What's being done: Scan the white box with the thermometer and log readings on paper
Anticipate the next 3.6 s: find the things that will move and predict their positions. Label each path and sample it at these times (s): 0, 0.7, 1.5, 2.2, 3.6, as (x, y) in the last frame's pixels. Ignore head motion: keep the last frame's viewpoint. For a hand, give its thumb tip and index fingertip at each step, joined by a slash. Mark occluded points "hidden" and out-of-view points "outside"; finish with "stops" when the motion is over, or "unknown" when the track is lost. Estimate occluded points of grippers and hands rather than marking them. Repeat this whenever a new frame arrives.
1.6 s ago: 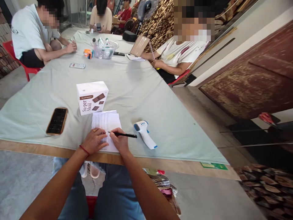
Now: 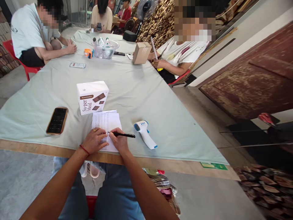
right hand: (111, 133)/(111, 134) (111, 133)/(111, 135) (112, 133)/(112, 134) (111, 133)/(111, 134) (128, 133)/(121, 125)

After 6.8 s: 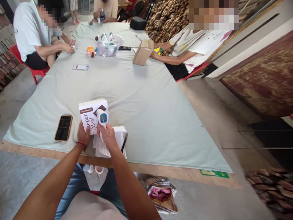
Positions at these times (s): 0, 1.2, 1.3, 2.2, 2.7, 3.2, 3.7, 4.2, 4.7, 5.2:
white Super Meal box: (93, 116) (87, 106) (86, 105) (90, 111) stops
white and blue infrared thermometer: (102, 120) (143, 149) (142, 144) stops
black pen: (124, 142) (124, 142) (124, 142) (126, 145) (123, 151) (123, 148) (121, 149) stops
right hand: (98, 124)/(100, 130) (138, 154)/(140, 146) (140, 150)/(143, 144) (127, 139)/(123, 133) (118, 140)/(113, 137) (114, 142)/(115, 144) stops

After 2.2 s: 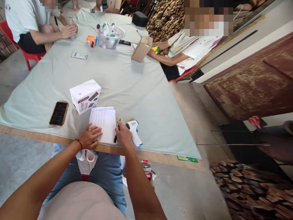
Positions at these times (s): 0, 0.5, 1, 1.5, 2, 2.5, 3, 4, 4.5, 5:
black pen: (117, 131) (115, 133) (115, 132) (114, 132) (113, 132) (113, 132) (113, 132) (114, 132) (114, 132) (112, 127)
right hand: (119, 128)/(116, 122) (111, 127)/(107, 124) (107, 129)/(108, 131) (106, 129)/(107, 132) (107, 129)/(107, 132) (107, 129)/(107, 132) (107, 129)/(107, 132) (107, 129)/(107, 132) (108, 129)/(108, 132) (118, 124)/(113, 118)

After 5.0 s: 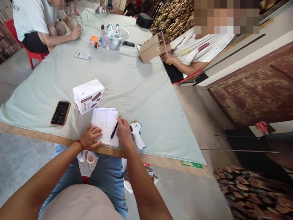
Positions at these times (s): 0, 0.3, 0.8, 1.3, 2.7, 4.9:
white Super Meal box: (88, 97) (87, 97) (92, 95) (94, 108) (93, 108) (84, 91)
white and blue infrared thermometer: (137, 134) (134, 128) (134, 130) (110, 126) (100, 112) (133, 138)
left hand: (101, 143)/(102, 138) (87, 115)/(75, 106) (89, 110)/(81, 102) (85, 114)/(86, 110) (84, 115)/(86, 111) (84, 106)/(74, 98)
right hand: (121, 126)/(116, 119) (129, 130)/(133, 123) (131, 133)/(136, 130) (106, 129)/(105, 131) (97, 115)/(99, 121) (127, 139)/(124, 141)

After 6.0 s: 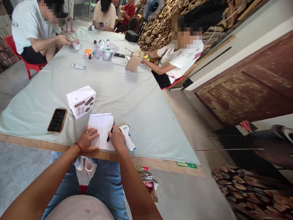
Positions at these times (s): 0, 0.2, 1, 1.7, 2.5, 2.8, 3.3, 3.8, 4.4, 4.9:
black pen: (111, 132) (110, 129) (115, 137) (113, 140) (113, 139) (112, 139) (112, 139) (112, 139) (112, 139) (111, 137)
right hand: (110, 132)/(111, 127) (112, 133)/(108, 129) (107, 132)/(107, 131) (105, 136)/(105, 138) (105, 136)/(104, 138) (105, 136)/(104, 139) (105, 136)/(105, 138) (105, 136)/(105, 138) (106, 136)/(105, 138) (112, 130)/(108, 125)

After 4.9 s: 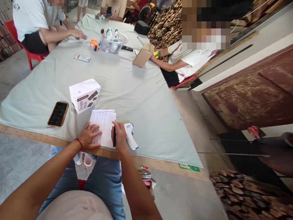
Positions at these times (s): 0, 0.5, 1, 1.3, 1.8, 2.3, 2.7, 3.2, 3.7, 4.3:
white Super Meal box: (85, 96) (85, 96) (84, 95) (92, 108) (93, 108) (93, 108) (93, 108) (93, 108) (93, 109) (85, 94)
white and blue infrared thermometer: (130, 136) (124, 128) (128, 130) (124, 127) (99, 126) (98, 126) (98, 126) (98, 126) (105, 129) (136, 132)
left hand: (99, 146)/(101, 134) (87, 123)/(84, 123) (84, 111)/(75, 102) (86, 118)/(82, 112) (84, 117)/(85, 114) (84, 116)/(85, 115) (84, 116)/(85, 114) (85, 116)/(86, 114) (87, 119)/(85, 112) (84, 104)/(76, 98)
right hand: (114, 127)/(111, 122) (125, 129)/(125, 121) (126, 135)/(129, 131) (120, 131)/(122, 126) (96, 129)/(97, 133) (95, 128)/(96, 133) (95, 128)/(96, 134) (95, 128)/(96, 134) (100, 132)/(99, 134) (133, 135)/(137, 134)

